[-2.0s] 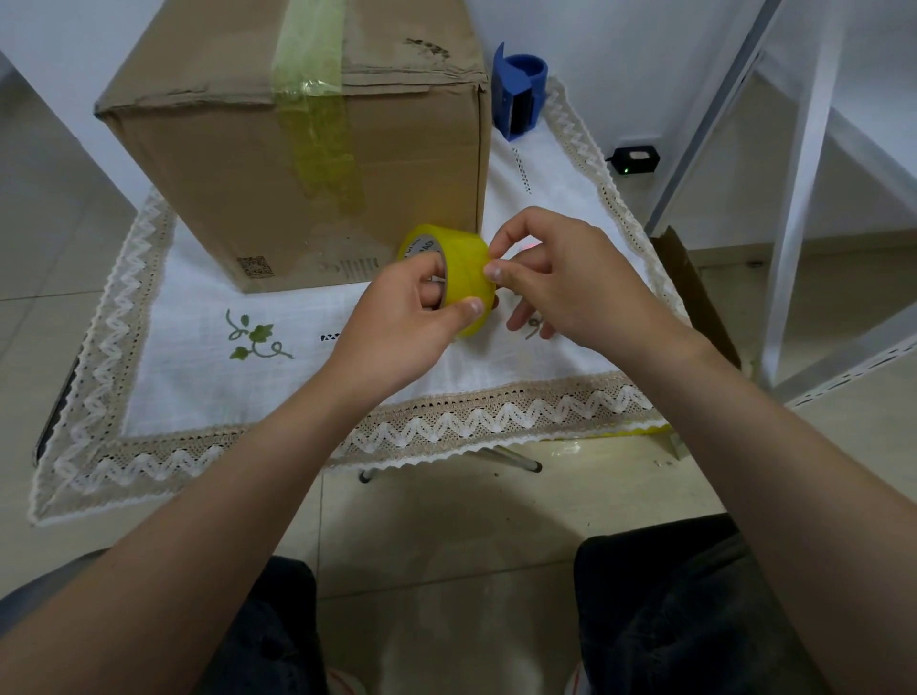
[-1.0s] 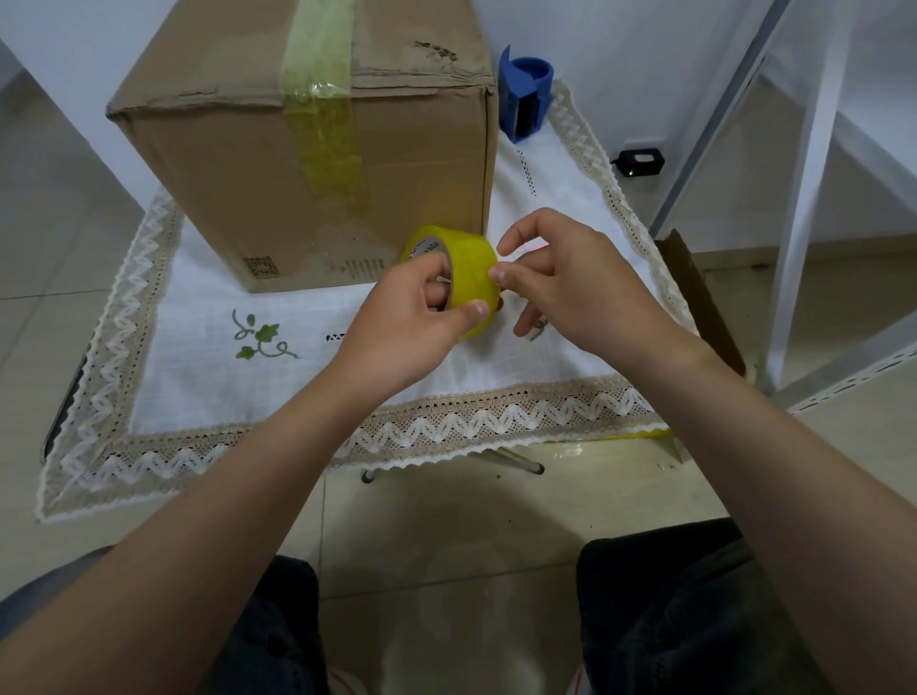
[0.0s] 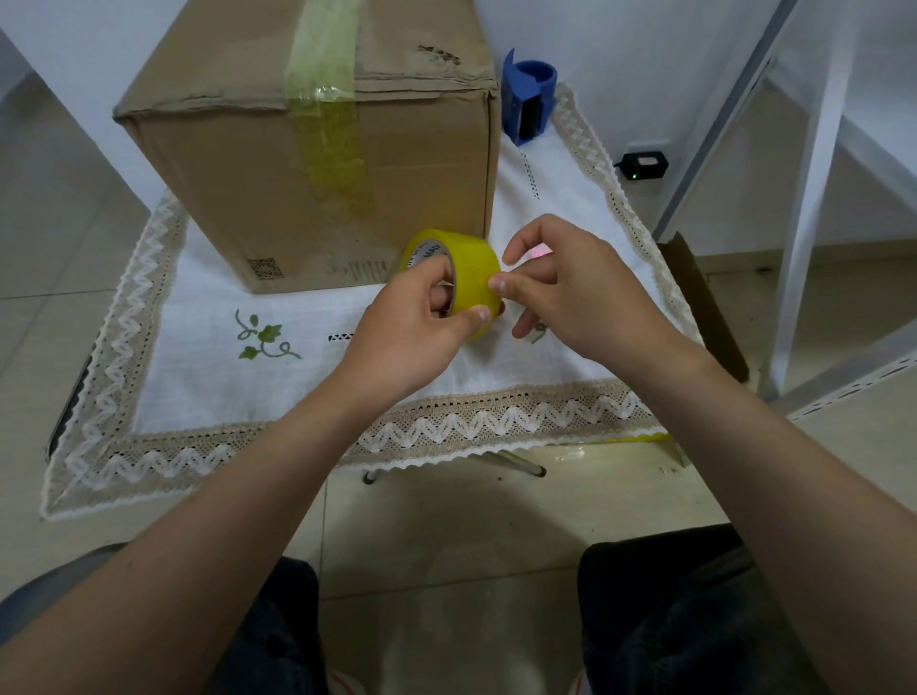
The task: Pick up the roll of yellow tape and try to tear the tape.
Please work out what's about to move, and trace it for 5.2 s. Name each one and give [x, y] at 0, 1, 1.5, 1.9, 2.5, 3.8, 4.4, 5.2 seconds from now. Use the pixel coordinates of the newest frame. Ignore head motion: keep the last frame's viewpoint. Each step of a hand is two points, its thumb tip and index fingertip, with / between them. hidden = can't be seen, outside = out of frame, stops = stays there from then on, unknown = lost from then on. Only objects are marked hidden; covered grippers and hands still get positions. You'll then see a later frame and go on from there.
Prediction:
left hand: [490, 308]/[491, 280] [478, 305]/[484, 290] [480, 309]/[485, 300] [487, 314]/[482, 312] [491, 301]/[485, 296] [488, 283]/[467, 304] [495, 284]/[476, 301] [484, 273]/[464, 305]
right hand: [494, 278]/[510, 271] [495, 265]/[493, 257] [498, 266]/[498, 271] [505, 272]/[505, 279] [512, 261]/[512, 268] [507, 257]/[504, 264] [507, 247]/[497, 258] [499, 243]/[498, 255]

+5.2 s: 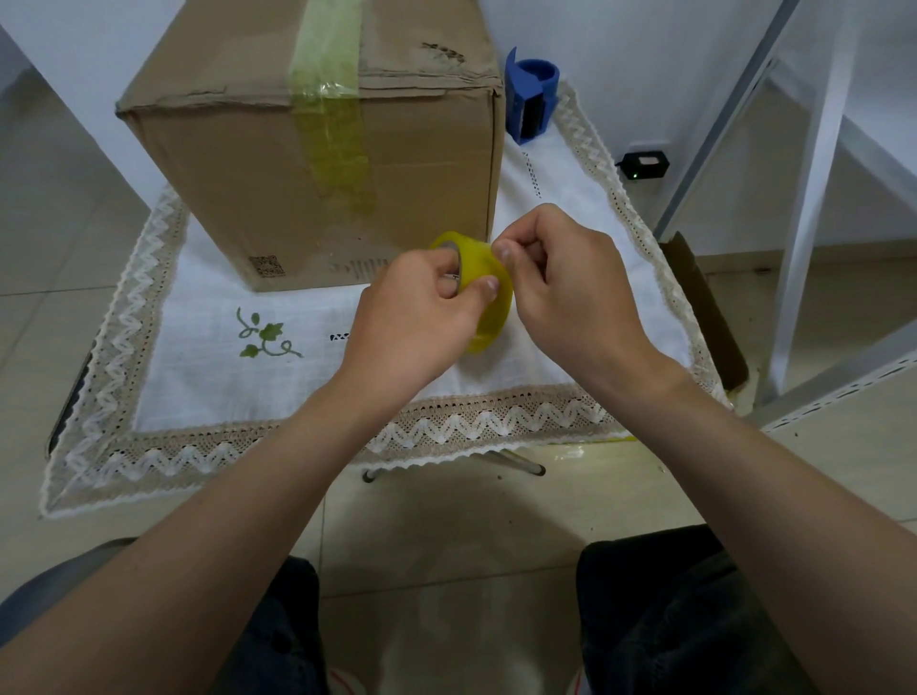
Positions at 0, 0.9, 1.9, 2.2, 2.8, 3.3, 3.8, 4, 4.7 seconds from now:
yellow tape roll: [474, 289] [476, 293] [469, 293] [465, 290] [483, 300] [477, 313] [500, 321] [491, 324] [488, 326]
left hand: [487, 272]/[467, 304] [493, 264]/[482, 292] [490, 282]/[476, 306] [489, 289]/[459, 319] [495, 264]/[481, 298] [494, 260]/[490, 305] [517, 266]/[511, 250] [504, 263]/[498, 252] [501, 261]/[503, 261]
right hand: [502, 242]/[502, 254] [498, 241]/[497, 249] [496, 256]/[514, 239] [497, 259]/[485, 256] [498, 242]/[494, 250] [498, 231]/[494, 237] [516, 220]/[510, 223] [511, 232]/[502, 230] [514, 216]/[504, 219]

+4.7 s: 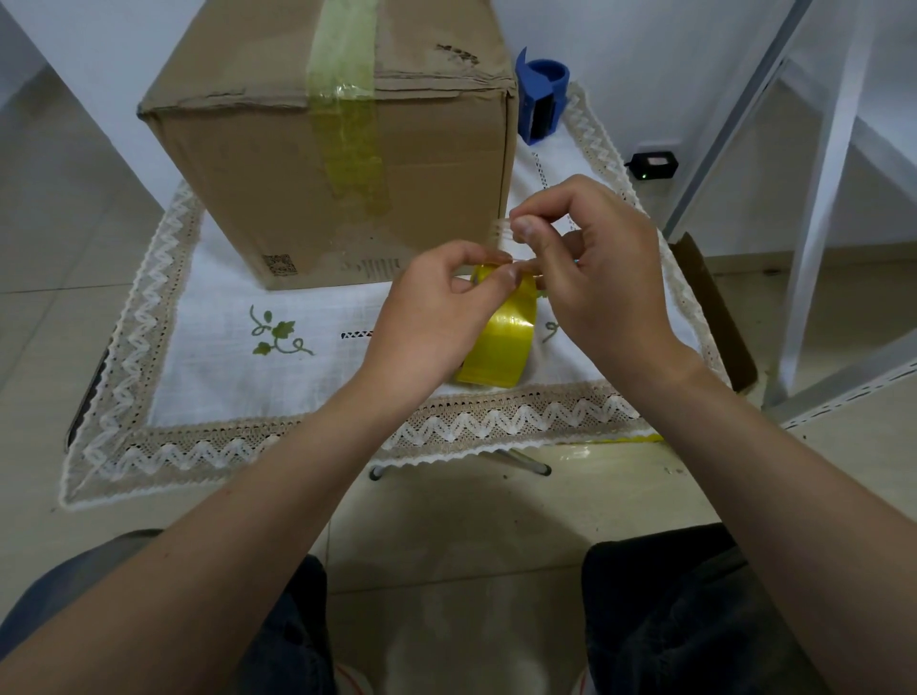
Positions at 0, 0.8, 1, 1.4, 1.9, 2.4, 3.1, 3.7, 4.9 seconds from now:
yellow tape roll: [499, 325] [488, 321] [489, 311] [471, 320] [485, 322] [486, 322] [487, 318] [507, 313] [502, 312]
left hand: [513, 261]/[514, 261] [479, 228]/[482, 225] [471, 218]/[479, 220] [463, 213]/[469, 215] [463, 223]/[471, 226] [454, 234]/[468, 233] [430, 200]/[423, 168] [487, 242]/[482, 230] [491, 246]/[493, 246]
right hand: [526, 217]/[516, 219] [509, 226]/[505, 227] [502, 237]/[495, 207] [486, 252]/[526, 140] [498, 239]/[496, 237] [498, 237]/[498, 237] [507, 232]/[505, 250] [516, 215]/[512, 231] [510, 220]/[514, 228]

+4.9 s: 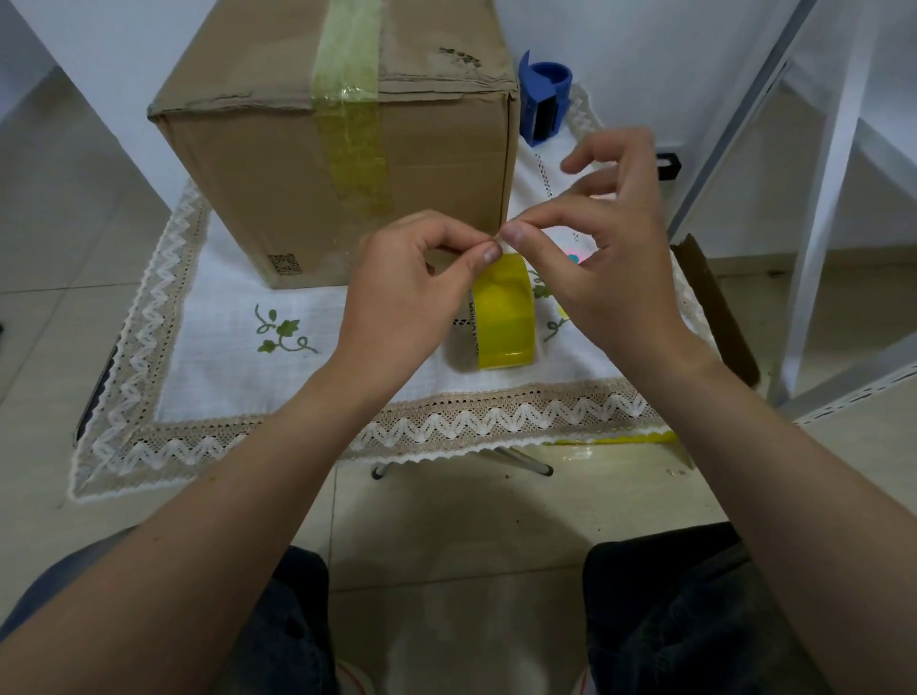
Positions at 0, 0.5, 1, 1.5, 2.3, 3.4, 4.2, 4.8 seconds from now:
left hand: [492, 245]/[495, 245] [477, 236]/[485, 238] [486, 233]/[493, 226] [479, 227]/[490, 223] [469, 220]/[481, 211] [451, 219]/[489, 223] [489, 234]/[493, 225] [489, 222]/[497, 225]
right hand: [512, 220]/[515, 228] [514, 216]/[515, 199] [511, 226]/[503, 231] [513, 222]/[516, 215] [500, 241]/[498, 237] [505, 234]/[503, 232] [505, 237]/[497, 230] [523, 231]/[513, 225]

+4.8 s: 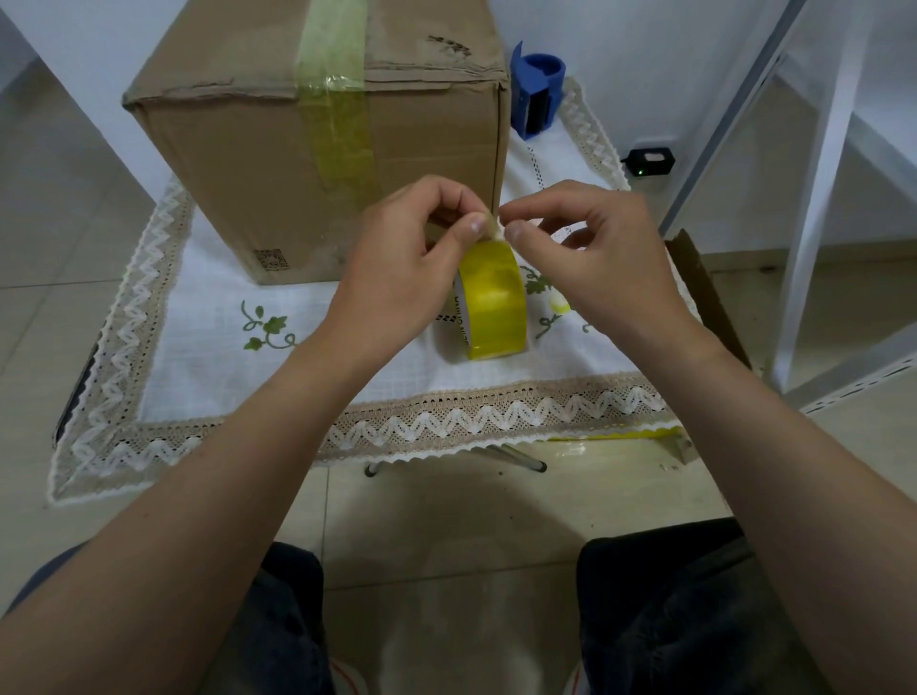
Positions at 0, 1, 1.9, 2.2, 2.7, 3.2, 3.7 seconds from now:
yellow tape roll: [491, 298] [494, 280] [505, 258] [511, 251] [578, 215] [632, 208] [621, 222]
left hand: [478, 217]/[487, 219] [496, 272]/[497, 282] [509, 252]/[497, 284] [509, 235]/[501, 268] [491, 208]/[526, 238] [482, 224]/[512, 248] [476, 225]/[503, 250]
right hand: [514, 226]/[504, 220] [509, 226]/[504, 226] [511, 234]/[517, 214] [516, 211]/[529, 211] [575, 223]/[584, 183] [608, 235]/[604, 205] [596, 249]/[588, 215]

